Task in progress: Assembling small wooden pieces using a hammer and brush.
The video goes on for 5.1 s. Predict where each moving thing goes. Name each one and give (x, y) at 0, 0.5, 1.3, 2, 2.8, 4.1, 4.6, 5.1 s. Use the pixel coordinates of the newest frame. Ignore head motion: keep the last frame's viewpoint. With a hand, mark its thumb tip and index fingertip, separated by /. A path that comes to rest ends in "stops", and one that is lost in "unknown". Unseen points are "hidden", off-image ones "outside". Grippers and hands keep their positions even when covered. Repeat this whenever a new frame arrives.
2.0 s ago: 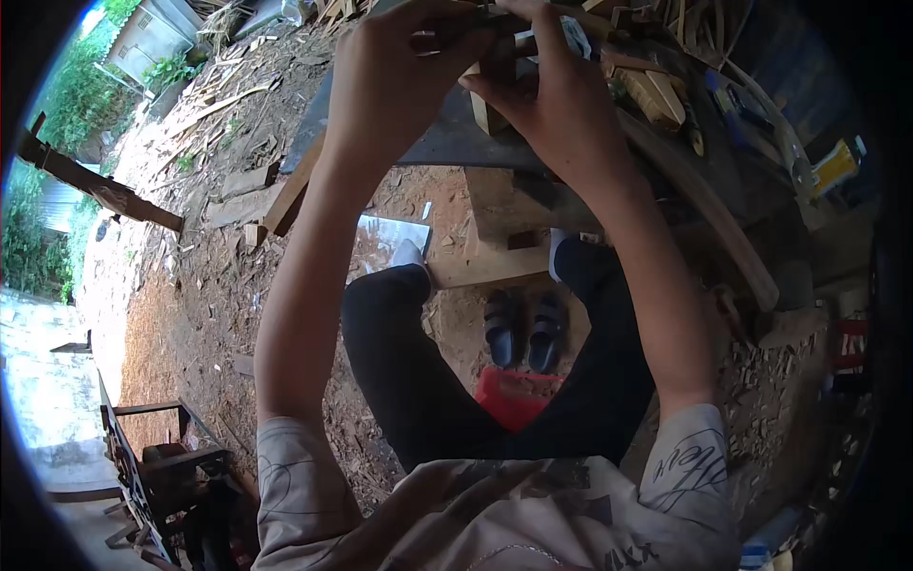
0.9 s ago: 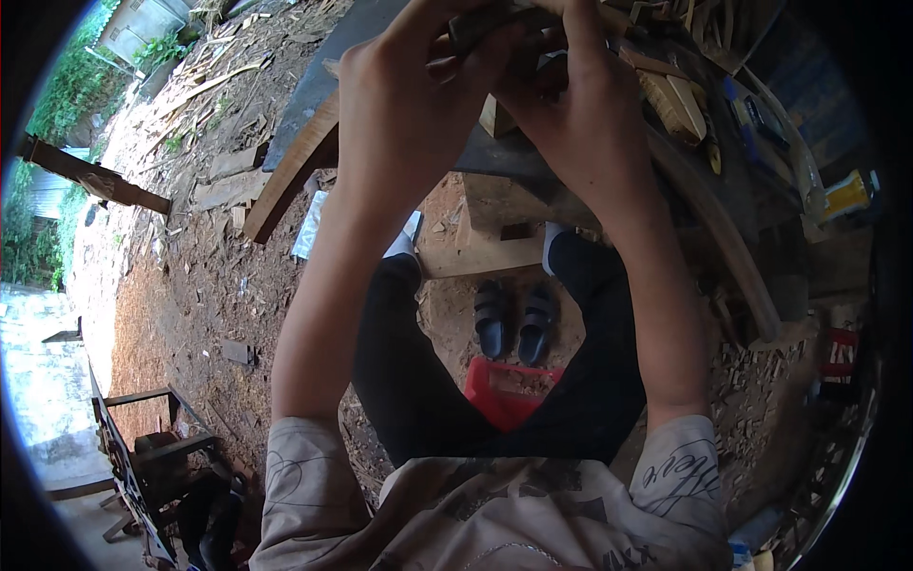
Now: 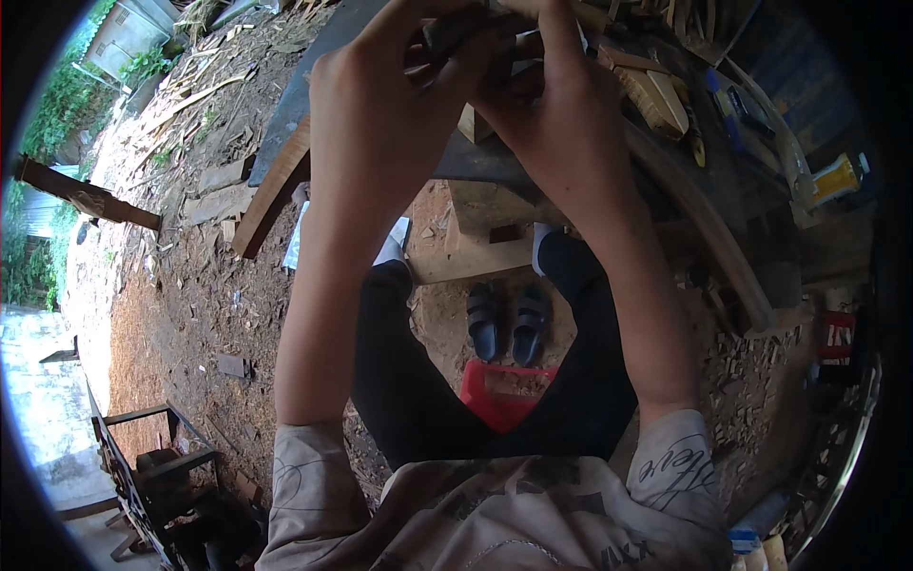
claw hammer with wooden handle: (685, 193) (685, 193) (784, 89) (798, 74) hidden outside outside outside
small wooden strip with nail: (464, 29) (472, 24) (467, 22) (479, 21) (476, 23) outside outside outside
left hand: (488, 46)/(476, 13) (492, 44)/(466, 6) (490, 39)/(469, 6) (493, 43)/(472, 22) (496, 37)/(474, 19) outside outside outside
right hand: (483, 81)/(514, 10) (549, 104)/(602, 6) (774, 11)/outside unknown

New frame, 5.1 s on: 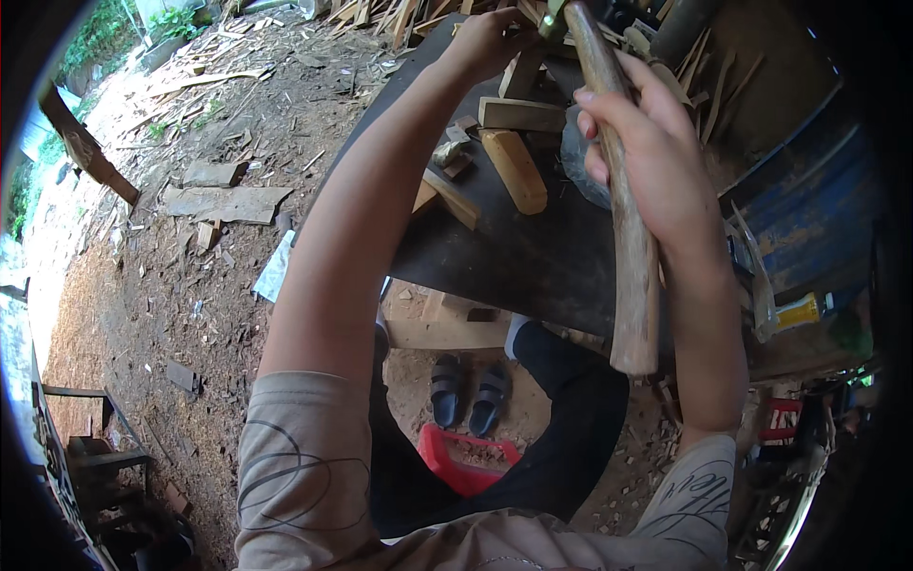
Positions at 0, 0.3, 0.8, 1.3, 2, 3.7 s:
claw hammer with wooden handle: (616, 143) (608, 123) (623, 68) (637, 54) (598, 64) (618, 70)
small wooden strip with nail: (531, 39) (554, 45) (559, 43) (553, 46) (552, 42) (558, 49)
left hand: (542, 37)/(535, 28) (543, 33)/(536, 29) (555, 35)/(543, 26) (554, 32)/(537, 26) (550, 38)/(537, 31) (558, 47)/(537, 37)
right hand: (586, 92)/(574, 74) (568, 38)/(582, 20) outside outside outside/(560, 6) outside

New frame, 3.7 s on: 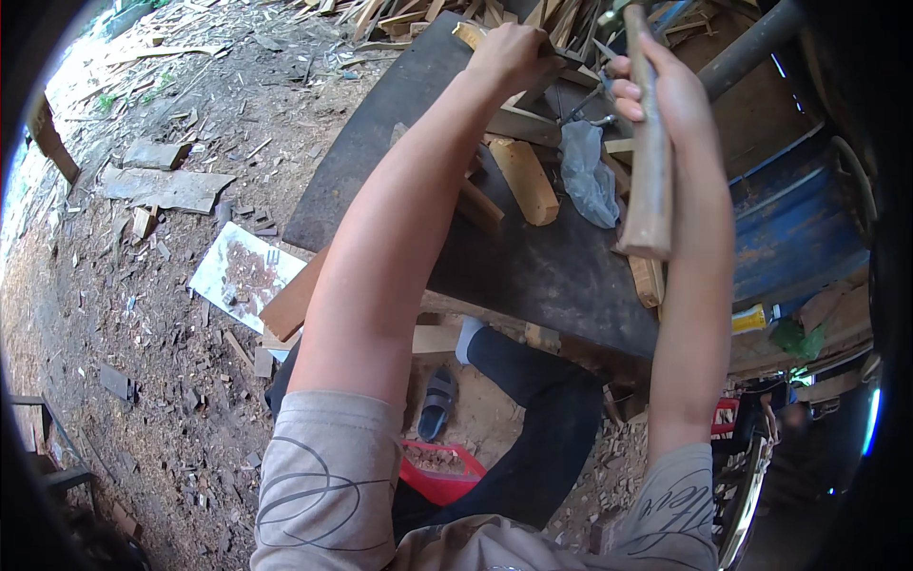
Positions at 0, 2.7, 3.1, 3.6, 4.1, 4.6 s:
claw hammer with wooden handle: (645, 107) (645, 450) (600, 456) (583, 436) (598, 396) (567, 349)
small wooden strip with nail: (568, 69) (620, 385) (606, 384) (572, 336) (579, 315) (576, 312)
left hand: (570, 67)/(548, 53) (643, 396)/(644, 341) (600, 389)/(615, 375) (588, 322)/(588, 302) (581, 324)/(578, 305) (578, 322)/(571, 301)
right hand: (645, 28)/(625, 29) (617, 462)/(633, 441) (591, 459)/(600, 450) (576, 438)/(580, 429) (596, 393)/(596, 387) (565, 336)/(574, 333)

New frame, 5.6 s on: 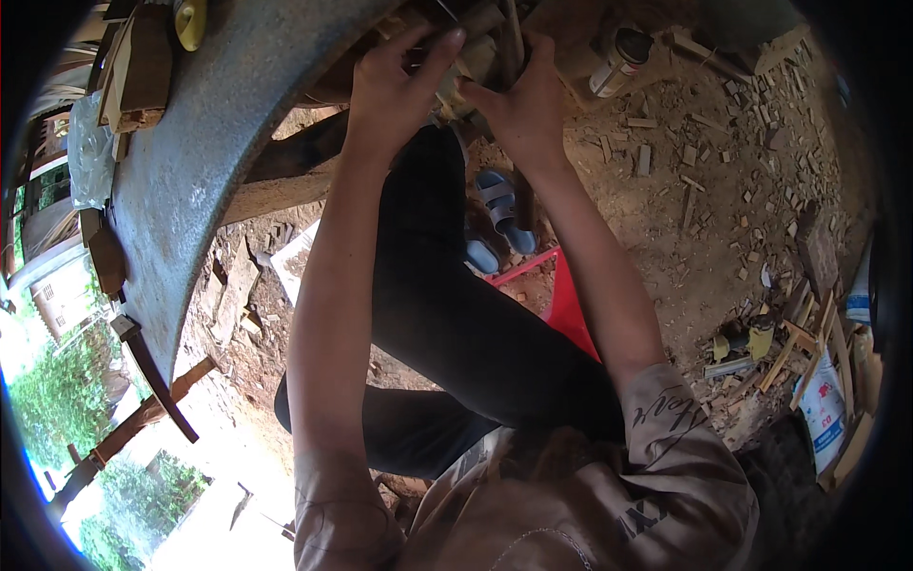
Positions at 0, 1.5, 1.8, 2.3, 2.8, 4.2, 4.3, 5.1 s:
claw hammer with wooden handle: (512, 57) (507, 54) (531, 79) (540, 111) (539, 116) (534, 77) (529, 73) (520, 44)
small wooden strip with nail: (442, 36) (456, 38) (425, 27) (418, 30) (413, 40) hidden hidden hidden
left hand: (456, 41)/(438, 36) (478, 57)/(437, 28) (442, 39)/(402, 15) (435, 42)/(396, 25) (431, 51)/(395, 35) (450, 32)/(425, 18) (447, 31)/(425, 17) (458, 29)/(437, 26)
right hand: (467, 86)/(521, 40) (470, 84)/(525, 41) (485, 88)/(537, 63) (506, 110)/(545, 91) (522, 113)/(539, 89) (518, 88)/(527, 60) (515, 81)/(527, 51) (514, 66)/(527, 23)

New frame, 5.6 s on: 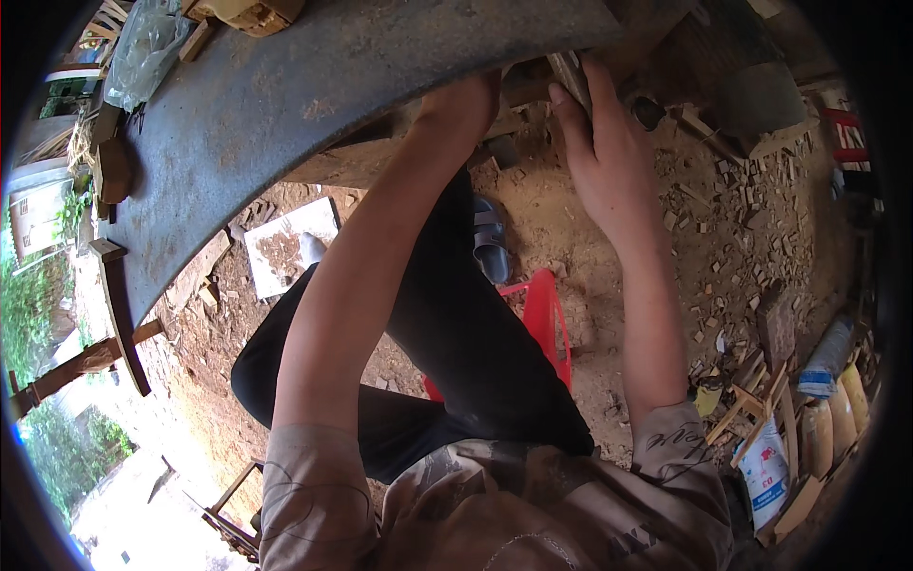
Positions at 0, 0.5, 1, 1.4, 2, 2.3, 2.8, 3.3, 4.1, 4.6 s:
claw hammer with wooden handle: (575, 89) (589, 86) (577, 88) (593, 91) (592, 92) (591, 91) (603, 96) (599, 93) (606, 94) (586, 104)
right hand: (563, 96)/(582, 70) (577, 97)/(595, 66) (571, 95)/(587, 63) (575, 96)/(592, 65) (572, 98)/(586, 70) (571, 100)/(587, 75) (577, 100)/(592, 83) (574, 98)/(591, 85) (582, 103)/(600, 93) (568, 116)/(586, 104)

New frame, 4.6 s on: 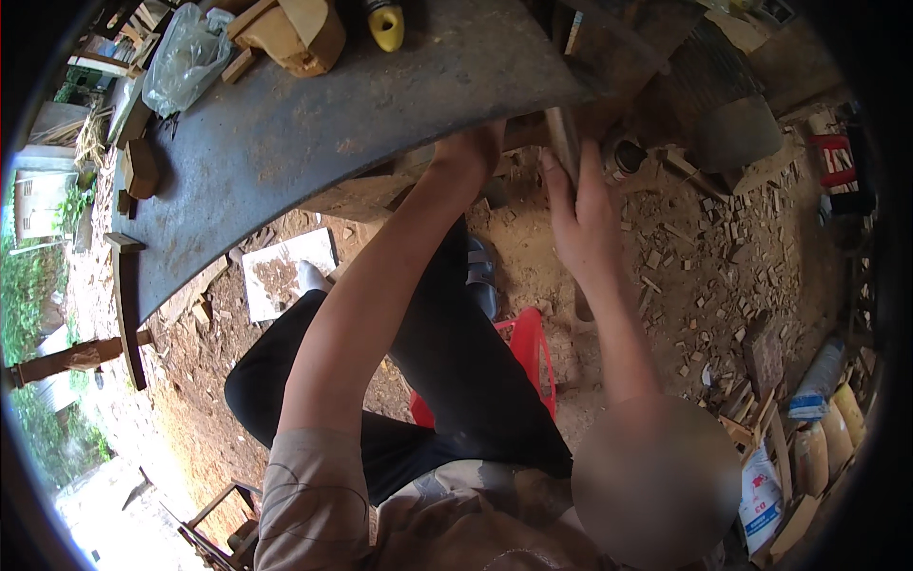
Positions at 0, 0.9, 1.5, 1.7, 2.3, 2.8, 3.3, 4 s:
claw hammer with wooden handle: (566, 150) (586, 141) (575, 136) (562, 138) (553, 146) (546, 149) (565, 147) (586, 152)
left hand: (493, 115)/(493, 92) (493, 121)/(490, 104) (497, 124)/(493, 107) (494, 125)/(491, 109) (490, 120)/(479, 86) (499, 128)/(483, 97) (504, 126)/(490, 111) (504, 124)/(487, 116)
right hand: (550, 161)/(567, 150) (561, 145)/(578, 142) (552, 140)/(572, 146) (552, 144)/(572, 142) (542, 154)/(560, 156) (536, 156)/(554, 158) (545, 154)/(565, 155) (565, 165)/(571, 158)

